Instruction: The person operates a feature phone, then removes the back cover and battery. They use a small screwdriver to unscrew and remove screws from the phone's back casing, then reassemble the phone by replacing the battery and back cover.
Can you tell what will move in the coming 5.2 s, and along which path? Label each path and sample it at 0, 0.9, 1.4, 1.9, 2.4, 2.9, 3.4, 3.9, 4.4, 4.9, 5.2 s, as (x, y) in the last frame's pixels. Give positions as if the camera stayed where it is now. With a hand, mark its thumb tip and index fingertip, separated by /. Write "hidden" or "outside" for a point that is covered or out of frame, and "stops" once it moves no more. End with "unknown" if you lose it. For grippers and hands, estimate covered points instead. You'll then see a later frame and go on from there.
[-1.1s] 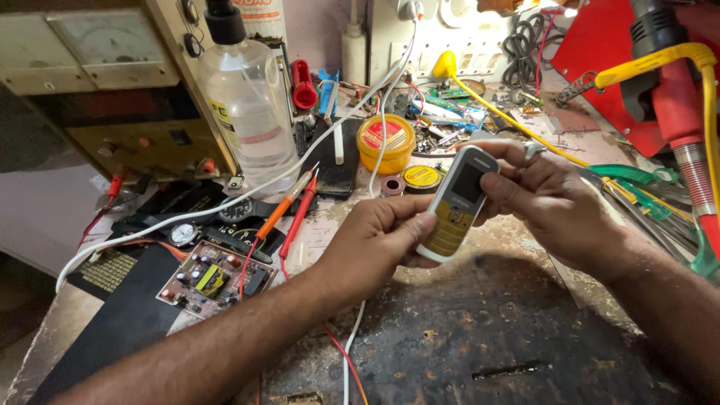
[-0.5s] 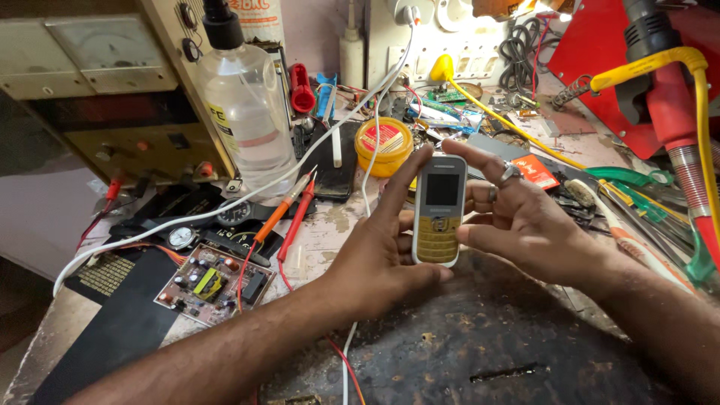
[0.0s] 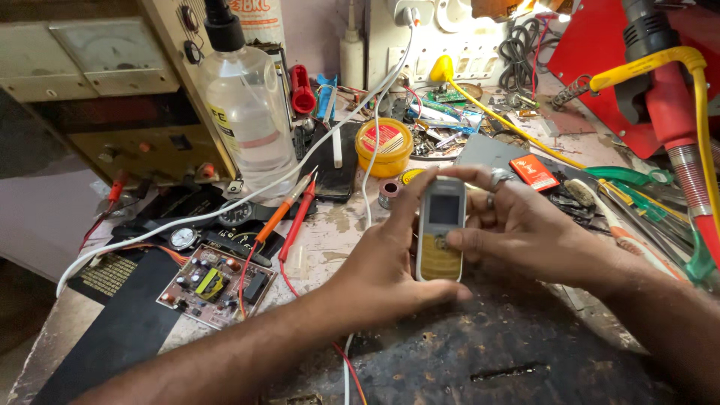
white and gold feature phone: (441, 230) (443, 249) (444, 249) (460, 232) (474, 234) stops
small translucent glue stick: (298, 258) (298, 258) (298, 258) (298, 258) (298, 258) (369, 166) hidden hidden hidden hidden hidden
left hand: (466, 299)/(436, 169) (458, 304)/(403, 162) (457, 309)/(406, 168) (471, 321)/(437, 176) (315, 248)/(286, 227) (344, 213)/(348, 174) (287, 37)/outside (254, 64)/outside (257, 63)/outside (282, 69)/outside (283, 82)/outside
right hand: (452, 237)/(432, 184) (446, 237)/(482, 244) (449, 231)/(463, 216) (444, 274)/(459, 211) (463, 259)/(484, 216) (458, 227)/(471, 182) outside outside (211, 19)/outside (502, 168)/(507, 161) (467, 191)/(474, 186)

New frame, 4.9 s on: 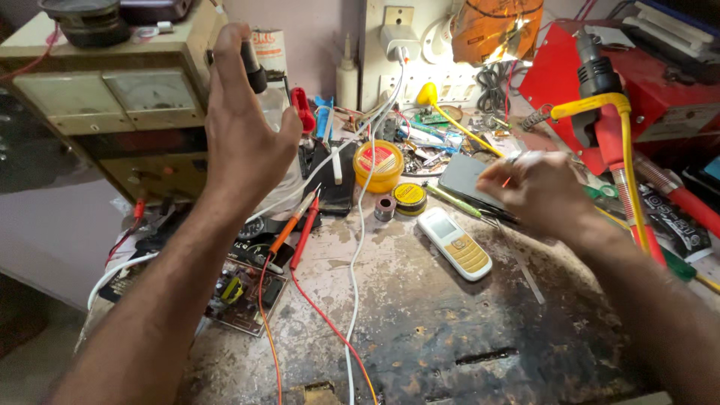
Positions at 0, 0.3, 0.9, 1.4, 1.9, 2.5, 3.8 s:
white and gold feature phone: (454, 243) (454, 243) (454, 243) (454, 243) (455, 244) (455, 260) (455, 260)
light green tweezers: (454, 201) (447, 198) (582, 207) (605, 210) (606, 224) stops
thin metal strip: (524, 271) (524, 271) (524, 271) (524, 271) (554, 265) (592, 279) (592, 279)
white and orange toothbrush: (584, 250) (584, 250) (584, 250) (594, 223) (615, 245) stops
left hand: (290, 103)/(237, 33) (290, 113)/(219, 31) (326, 105)/(292, 28) (402, 229)/(401, 195) (453, 320)/(459, 254) (398, 259)/(393, 239) (472, 384)/(437, 350)
right hand: (478, 185)/(483, 178) (449, 205)/(456, 200) (593, 210)/(608, 227) (556, 250)/(579, 252) (548, 287)/(557, 262) (458, 240)/(464, 204) (624, 253)/(619, 228)

